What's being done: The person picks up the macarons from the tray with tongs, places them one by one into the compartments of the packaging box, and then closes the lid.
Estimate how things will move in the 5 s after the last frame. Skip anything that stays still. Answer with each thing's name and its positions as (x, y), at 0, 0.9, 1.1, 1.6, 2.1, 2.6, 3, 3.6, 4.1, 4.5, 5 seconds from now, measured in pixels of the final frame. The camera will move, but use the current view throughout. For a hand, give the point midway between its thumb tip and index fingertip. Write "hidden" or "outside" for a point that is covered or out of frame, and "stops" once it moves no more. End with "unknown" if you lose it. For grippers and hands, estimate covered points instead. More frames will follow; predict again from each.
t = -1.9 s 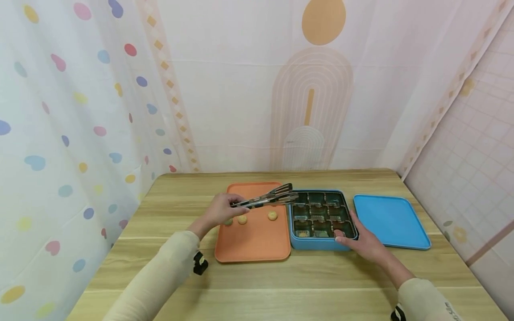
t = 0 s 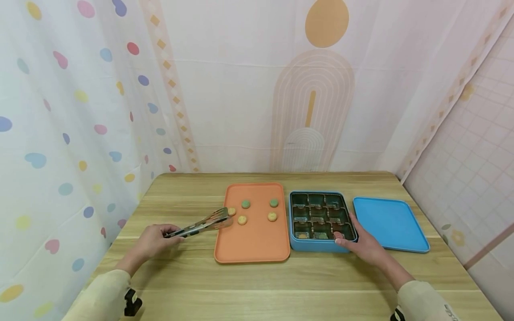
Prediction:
metal tongs: (198, 226) (201, 230) (201, 230) (201, 228) (204, 223) (218, 216) (240, 208) (262, 205) (273, 208) (271, 208) (265, 205)
green macaron: (228, 221) (228, 221) (227, 221) (225, 219) (230, 213) (243, 206) (263, 200) (285, 200) (301, 220) stops
left hand: (174, 235) (176, 238) (176, 239) (175, 237) (179, 232) (192, 225) (213, 218) (235, 214) (244, 216) (243, 216) (238, 213)

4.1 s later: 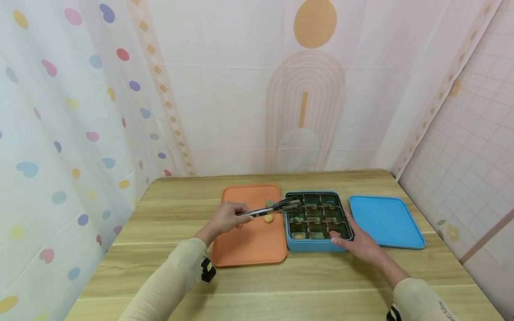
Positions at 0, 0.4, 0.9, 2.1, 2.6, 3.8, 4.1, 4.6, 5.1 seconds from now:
metal tongs: (268, 210) (267, 209) (261, 207) (228, 208) (213, 215) (207, 230) stops
left hand: (240, 218) (239, 218) (233, 215) (203, 218) (188, 226) (182, 239) stops

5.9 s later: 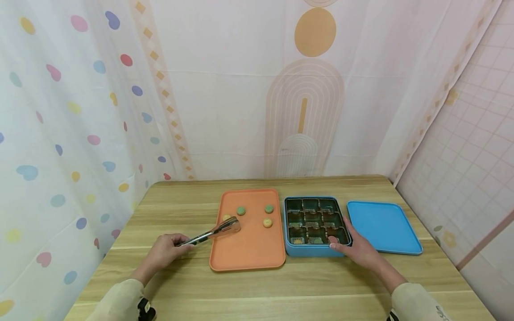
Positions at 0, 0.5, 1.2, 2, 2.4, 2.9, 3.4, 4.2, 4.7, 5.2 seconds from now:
metal tongs: (207, 235) (207, 234) (212, 229) (235, 216) (248, 209) (268, 206) (282, 211) (276, 206) (262, 203) (246, 204)
yellow macaron: (234, 225) (234, 223) (239, 217) (262, 208) (275, 202) (294, 199) (308, 206) (315, 225) stops
left hand: (182, 245) (183, 244) (188, 239) (209, 227) (222, 219) (242, 215) (256, 219) (249, 216) (237, 213) (221, 215)

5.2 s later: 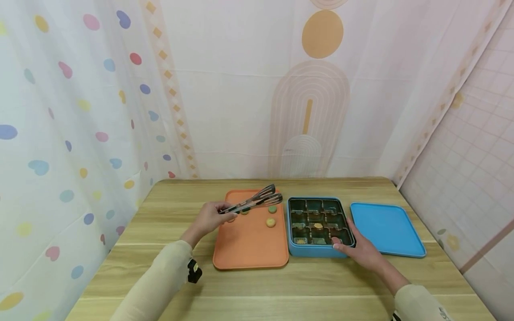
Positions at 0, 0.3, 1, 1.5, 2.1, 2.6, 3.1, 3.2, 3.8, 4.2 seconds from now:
metal tongs: (251, 203) (244, 207) (237, 213) (240, 221) (243, 226) stops
left hand: (226, 213) (221, 217) (213, 221) (216, 229) (219, 233) stops

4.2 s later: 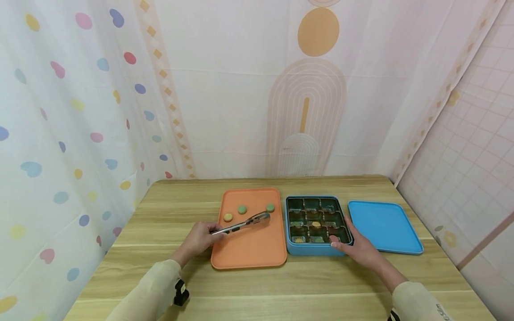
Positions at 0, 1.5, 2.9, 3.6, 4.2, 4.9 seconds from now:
metal tongs: (240, 226) (258, 210) (304, 213) (307, 216) (300, 210) (276, 198)
yellow macaron: (265, 217) (282, 203) (329, 210) (332, 224) stops
left hand: (213, 235) (232, 220) (274, 221) (278, 223) (270, 219) (250, 207)

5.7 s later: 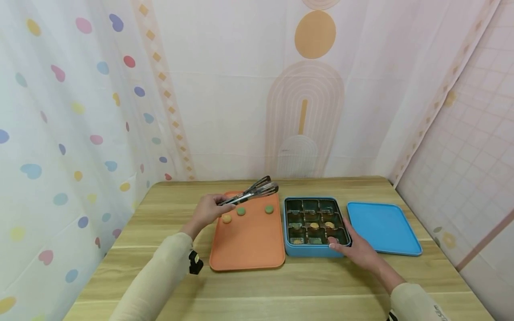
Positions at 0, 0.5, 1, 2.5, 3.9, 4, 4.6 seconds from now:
metal tongs: (247, 195) (225, 200) (205, 214) (205, 230) (209, 225) (212, 223) (226, 216)
yellow macaron: (226, 218) (226, 218) (226, 218) (226, 218) (231, 214) (233, 212) (248, 207)
left hand: (222, 205) (201, 211) (183, 224) (180, 239) (184, 236) (186, 235) (200, 227)

